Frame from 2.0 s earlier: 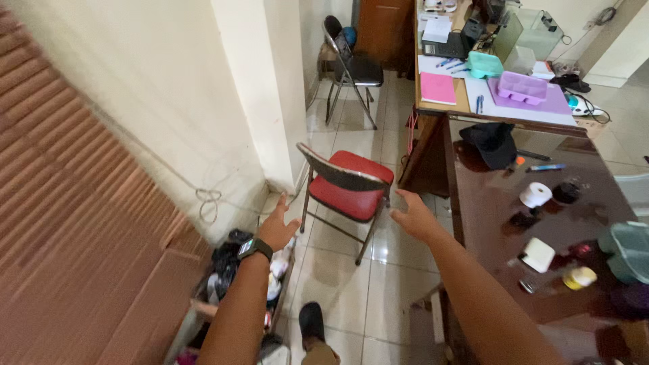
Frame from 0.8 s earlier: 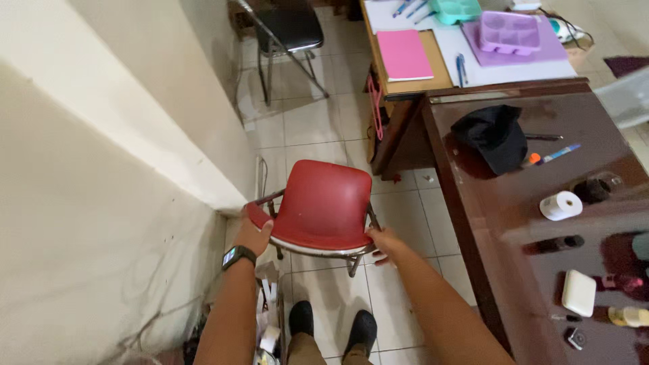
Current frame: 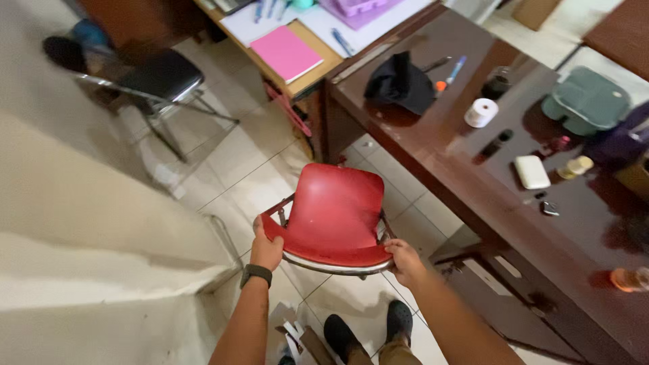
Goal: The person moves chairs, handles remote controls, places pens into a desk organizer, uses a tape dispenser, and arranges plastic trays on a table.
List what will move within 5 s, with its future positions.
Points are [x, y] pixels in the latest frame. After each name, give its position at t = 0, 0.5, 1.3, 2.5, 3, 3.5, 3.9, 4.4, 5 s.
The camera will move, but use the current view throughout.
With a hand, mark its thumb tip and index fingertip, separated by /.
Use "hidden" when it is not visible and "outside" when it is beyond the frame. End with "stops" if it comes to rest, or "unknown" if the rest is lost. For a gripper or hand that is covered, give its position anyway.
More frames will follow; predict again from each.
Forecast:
red folding chair: [333, 221] [387, 221] [391, 205] [380, 200] [372, 202] [372, 202] hidden hidden hidden
black folding chair: [147, 86] [147, 86] [147, 86] [147, 86] [147, 86] [147, 86] [147, 86] [147, 86] [121, 75]
left hand: [276, 240]/[254, 219] [339, 201]/[323, 178] [371, 183]/[361, 152] [359, 195]/[349, 166] [279, 194]/[255, 173] [156, 159]/[127, 142] [92, 111]/[66, 93] [51, 69]/[29, 59] [15, 38]/outside
right hand: [388, 247]/[385, 243] [435, 261]/[434, 256] [442, 233]/[443, 229] [435, 218]/[441, 220] [334, 148]/[331, 140] [208, 109]/[209, 112] [140, 74]/[149, 79] [101, 44]/[107, 46] [59, 42]/[72, 44]

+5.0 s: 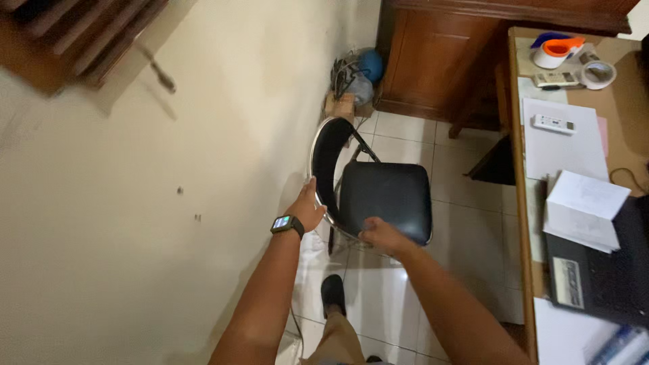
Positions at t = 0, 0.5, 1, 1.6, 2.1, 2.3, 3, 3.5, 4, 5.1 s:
black folding chair: [371, 197] [369, 209] [379, 222] [428, 244] [438, 246] [444, 252] [471, 269] [482, 274] [489, 271] [500, 215]
left hand: [322, 208]/[309, 178] [309, 184]/[296, 169] [331, 189]/[323, 178] [410, 222]/[396, 208] [444, 228]/[429, 213] [446, 235]/[430, 228] [445, 230]/[460, 220] [469, 236]/[483, 227] [471, 237]/[483, 228] [459, 174]/[466, 173]
right hand: [360, 234]/[367, 222] [322, 213]/[336, 221] [348, 227]/[351, 252] [425, 261]/[421, 279] [448, 271]/[448, 293] [455, 278]/[455, 298] [458, 283]/[469, 270] [483, 288]/[490, 276] [482, 289]/[494, 278] [503, 210]/[506, 215]

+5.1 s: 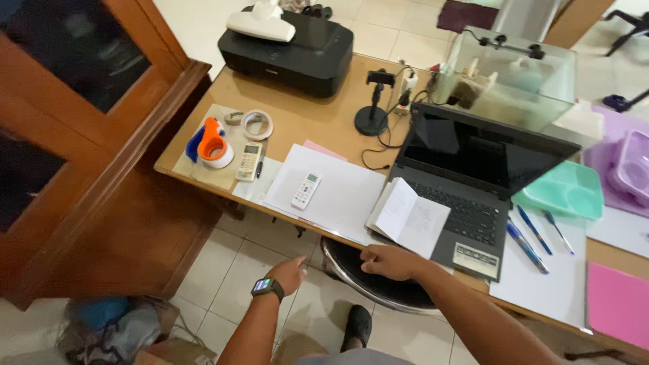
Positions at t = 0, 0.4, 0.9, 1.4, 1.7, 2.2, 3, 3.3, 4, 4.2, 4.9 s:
cream remote control: [248, 161] [248, 161] [248, 161] [234, 147] [239, 156] [260, 157] [264, 170] [268, 169] [396, 252] [464, 328] outside
white remote control: [306, 191] [306, 191] [306, 191] [306, 191] [306, 191] [306, 191] [308, 201] [312, 196] [416, 296] outside outside
left hand: [302, 272]/[301, 256] [272, 231]/[273, 222] [203, 178]/[208, 180] [222, 191]/[226, 194] [224, 186]/[227, 189] [255, 174]/[263, 164] [261, 178]/[265, 174] [268, 178]/[271, 175] [391, 263]/[396, 248] [457, 339]/[463, 317] outside
right hand: [364, 269]/[364, 258] [318, 219]/[317, 213] [246, 169]/[257, 161] [224, 159]/[248, 136] [236, 169]/[256, 145] [256, 166]/[285, 158] [297, 209]/[324, 192] [300, 193]/[321, 191] [434, 277]/[429, 280] outside/[490, 360] outside

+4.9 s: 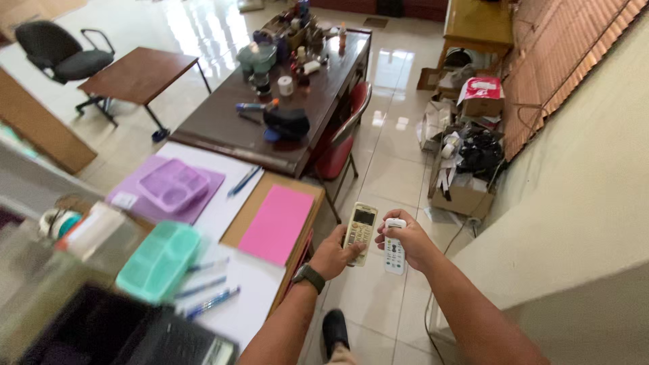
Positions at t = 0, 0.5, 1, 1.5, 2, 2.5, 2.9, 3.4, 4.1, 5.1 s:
cream remote control: [360, 233] [378, 146] [406, 89] [397, 59] [371, 33] [348, 23] [317, 13] [275, 8] [258, 21] [257, 27]
white remote control: [394, 246] [402, 155] [432, 86] [420, 50] [391, 25] outside outside outside [253, 9] [270, 17]
left hand: [363, 243]/[353, 229] [377, 152]/[370, 144] [409, 85]/[405, 79] [400, 52]/[397, 50] [375, 24]/[372, 25] [350, 16]/[348, 14] [320, 9]/[317, 6] [281, 11]/[274, 6] [272, 15]/[264, 12] [271, 15]/[268, 14]
right hand: [385, 230]/[386, 218] [392, 134]/[389, 138] [417, 73]/[415, 78] [408, 43]/[404, 45] [380, 21]/[377, 24] outside outside outside [255, 5]/[252, 6] [255, 11]/[249, 12]

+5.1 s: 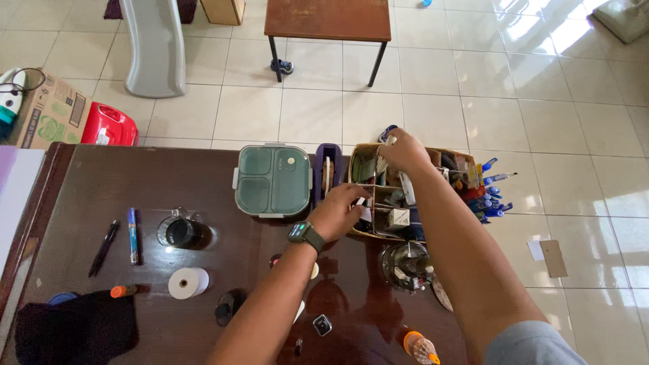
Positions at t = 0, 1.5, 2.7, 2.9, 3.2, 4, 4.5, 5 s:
white remote control: [406, 182] [393, 160] hidden hidden hidden hidden hidden hidden
left hand: [360, 209]/[365, 197] [336, 215]/[336, 201] outside outside outside outside outside outside
right hand: [387, 151]/[392, 133] [390, 152]/[392, 145] [276, 277]/[266, 259] [234, 352]/[223, 338] outside outside outside outside

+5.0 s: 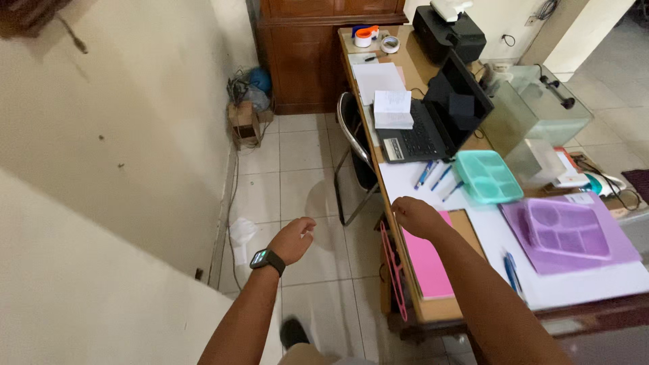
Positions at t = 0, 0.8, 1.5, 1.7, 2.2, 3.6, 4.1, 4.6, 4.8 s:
small notebook with brown checkered cover: [393, 109] [393, 109] [374, 111] [375, 116] [380, 127] [376, 142] [368, 151] [353, 224] [351, 231]
left hand: [312, 234]/[314, 225] [293, 100]/[298, 97] [353, 91]/[357, 81] [358, 92]/[365, 83] [364, 103]/[374, 96] [355, 113]/[358, 116] [364, 120]/[370, 127] [353, 201]/[358, 205] [354, 214]/[358, 216]
right hand: [398, 214]/[395, 211] [364, 118]/[366, 119] [355, 104]/[360, 98] [357, 106]/[363, 100] [361, 110]/[367, 108] [360, 134]/[366, 142] [349, 132]/[360, 139] [359, 242]/[368, 241] [371, 263]/[380, 260]

